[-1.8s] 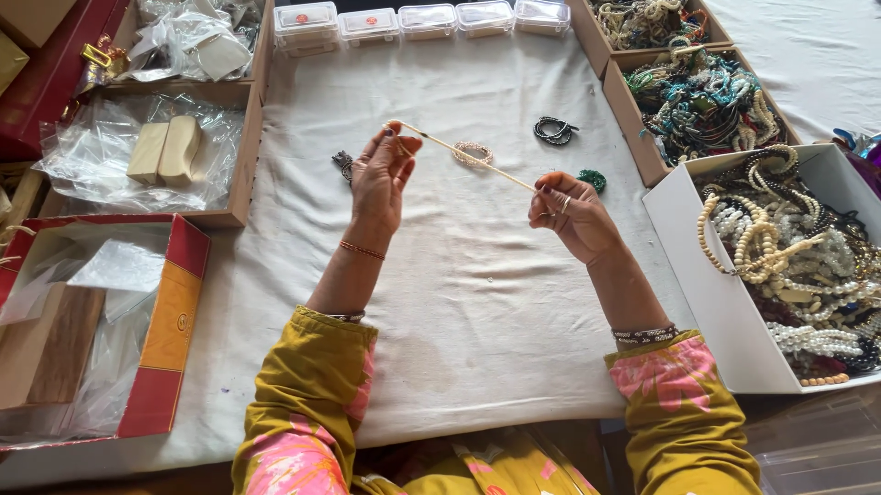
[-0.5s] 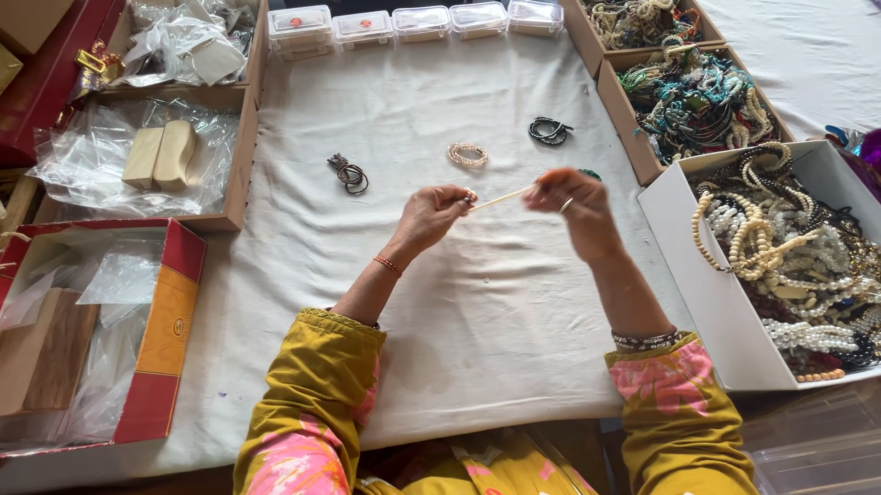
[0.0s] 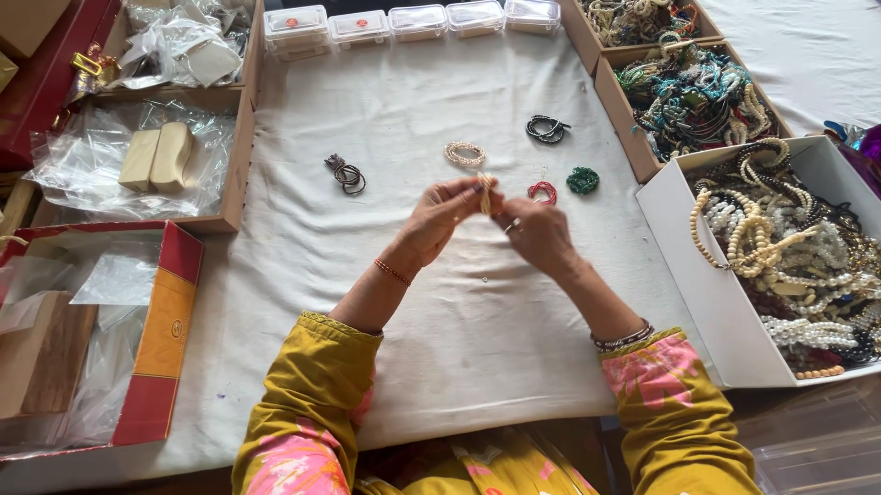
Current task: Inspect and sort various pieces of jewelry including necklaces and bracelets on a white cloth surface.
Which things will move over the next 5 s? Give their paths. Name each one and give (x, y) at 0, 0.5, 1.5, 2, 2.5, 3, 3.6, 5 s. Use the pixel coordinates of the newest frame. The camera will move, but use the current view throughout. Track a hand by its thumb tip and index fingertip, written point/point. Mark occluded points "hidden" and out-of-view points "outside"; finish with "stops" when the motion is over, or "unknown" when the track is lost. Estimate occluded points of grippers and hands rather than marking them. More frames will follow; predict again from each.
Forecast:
cream bead strand: (486, 197) (486, 197) (486, 210) (468, 205) (469, 219) (457, 222) (463, 218) (468, 224)
left hand: (480, 195)/(497, 190) (483, 203)/(486, 194) (488, 213)/(491, 216) (469, 207)/(462, 205) (469, 224)/(459, 218) (467, 220)/(466, 209) (461, 221)/(464, 208) (465, 223)/(467, 216)
right hand: (498, 213)/(496, 208) (488, 214)/(490, 207) (493, 210)/(484, 202) (498, 205)/(496, 197) (498, 207)/(497, 197) (502, 207)/(502, 202) (660, 122)/(657, 122) unknown

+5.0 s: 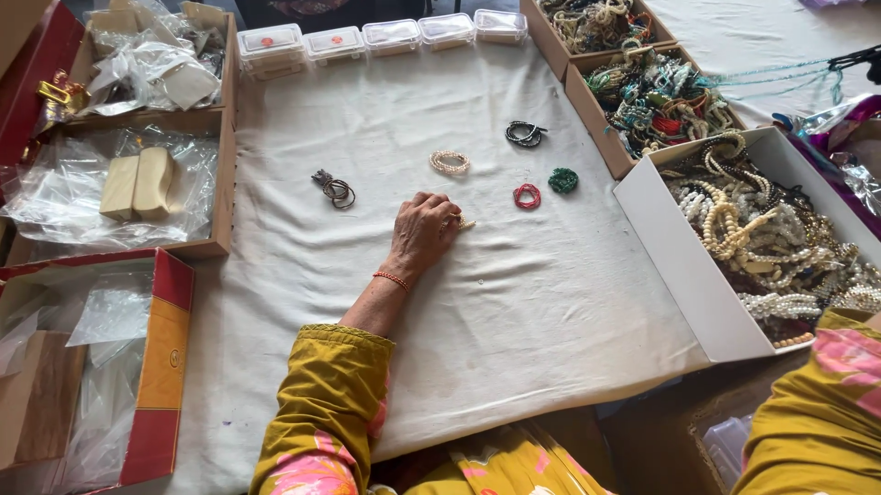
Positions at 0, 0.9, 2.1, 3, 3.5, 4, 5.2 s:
black multi-strand bead necklace: hidden (801, 225) (483, 260) (479, 252) (476, 251) stops
turquoise bead necklace: hidden (704, 194) (610, 146) (591, 149) (574, 158) (569, 156) (578, 162)
left hand: (455, 220)/(456, 213) (456, 221)/(457, 213) (471, 219)/(471, 217) (483, 218)/(478, 194) (465, 199)/(468, 196) (457, 200)/(462, 193) (470, 209)/(470, 204)

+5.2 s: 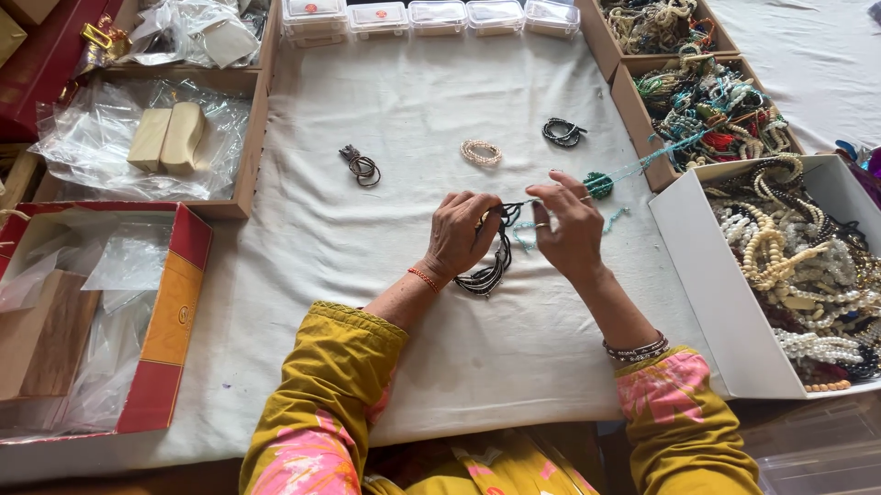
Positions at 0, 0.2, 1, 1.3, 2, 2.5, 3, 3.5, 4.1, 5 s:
black multi-strand bead necklace: (494, 257) (493, 258) (490, 255) (490, 254) (497, 263) (489, 271) (497, 270) (527, 222) (530, 214) (537, 205)
turquoise bead necklace: (619, 176) (618, 176) (577, 207) (614, 203) (606, 212) stops
left hand: (499, 213)/(499, 207) (492, 204)/(492, 202) (473, 196)/(479, 189) (472, 215)/(489, 197) (475, 186)/(482, 168) (467, 179)/(474, 169) (497, 185)/(500, 168) outside outside (562, 316)/(547, 311)
right hand: (537, 202)/(530, 191) (538, 202)/(533, 197) (623, 184)/(622, 154) (549, 198)/(545, 186) (528, 239)/(514, 232) (497, 283)/(483, 266) (505, 276)/(489, 257) (535, 211)/(521, 210) (541, 204)/(527, 205) (548, 196)/(536, 193)

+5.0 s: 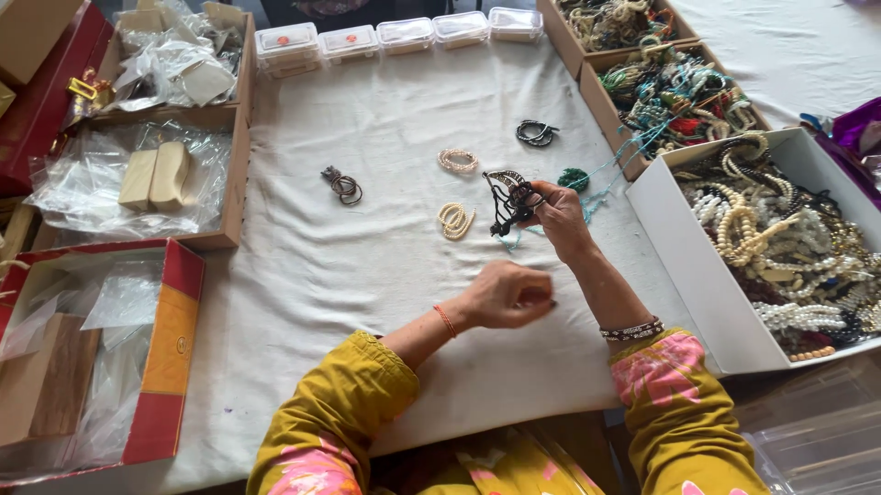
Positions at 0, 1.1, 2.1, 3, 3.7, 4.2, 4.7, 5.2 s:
black multi-strand bead necklace: (512, 201) (846, 168) (833, 222) stops
turquoise bead necklace: (595, 202) (595, 202) (546, 222) (586, 177) (487, 157) (403, 216) (364, 198) (311, 309)
left hand: (547, 306)/(533, 303) (538, 283)/(529, 282) (525, 250)/(517, 252) (496, 218)/(493, 211) (370, 146)/(385, 160) (191, 164)/(227, 173) outside/(25, 254) outside
right hand: (526, 191)/(515, 190) (879, 159)/outside (566, 199)/(574, 197) (496, 208)/(495, 202) (559, 168)/(554, 161) (503, 223)/(487, 223) (507, 198)/(505, 186) (458, 263)/(451, 252)

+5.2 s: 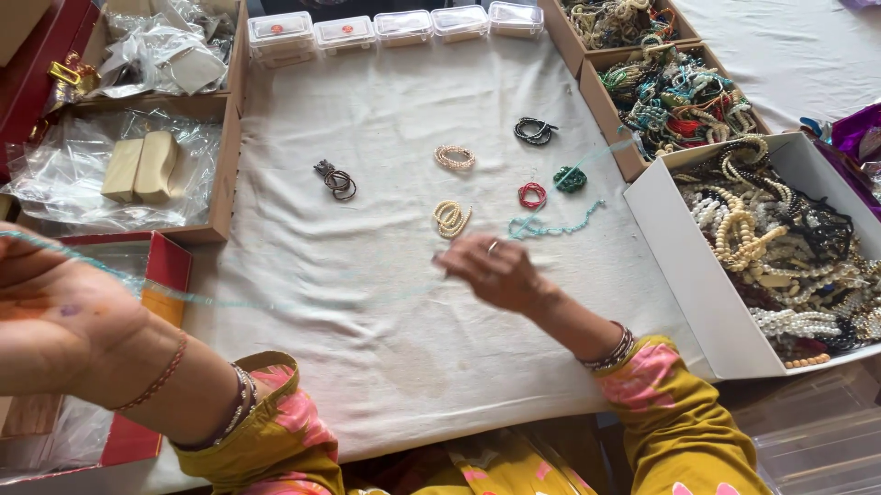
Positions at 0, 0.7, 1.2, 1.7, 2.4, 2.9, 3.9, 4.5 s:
turquoise bead necklace: (303, 302) (505, 226) (486, 239) (484, 242) (476, 244) (480, 239) (489, 143) (432, 113)
left hand: outside (460, 219)/(445, 225) (485, 206)/(485, 204) (490, 217)/(489, 216) (478, 200)/(479, 202) (449, 193)/(446, 173) (330, 143)/(340, 172) (212, 99)/(239, 107)
right hand: (451, 259)/(445, 247) (535, 181)/(515, 179) (514, 203)/(505, 190) (507, 198)/(500, 194) (489, 215)/(490, 203) (522, 183)/(524, 179) (663, 133)/(658, 139) (648, 140)/(648, 144)

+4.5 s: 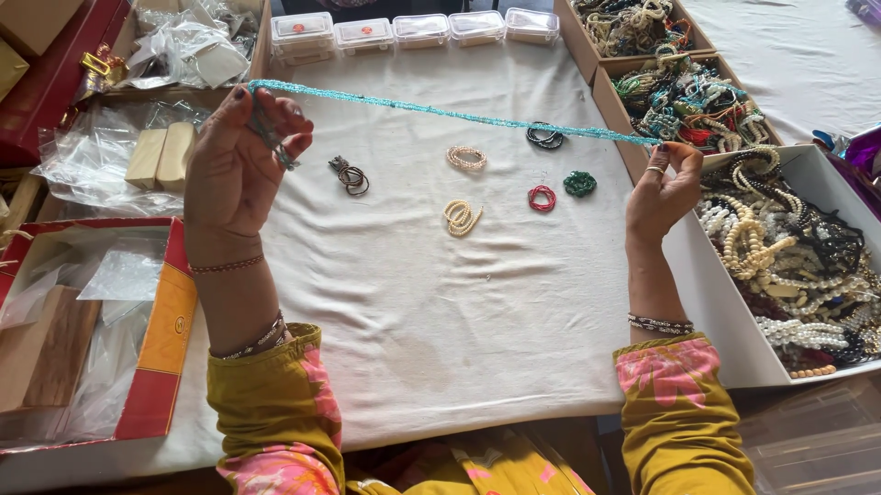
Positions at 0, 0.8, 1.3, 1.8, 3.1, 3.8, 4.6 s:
turquoise bead necklace: (447, 114) (479, 234) (538, 215) (522, 232) (391, 149) (483, 296) (476, 297)
left hand: (237, 95)/(263, 103) (475, 205)/(489, 211) (450, 213)/(467, 205) (450, 244)/(455, 214) (223, 89)/(248, 111) (474, 243)/(473, 210) (500, 210)/(512, 218)
right hand: (662, 146)/(663, 150) (500, 247)/(484, 223) (590, 178)/(582, 184) (539, 210)/(533, 206) (556, 195)/(546, 195) (556, 204)/(539, 186) (510, 216)/(505, 199)

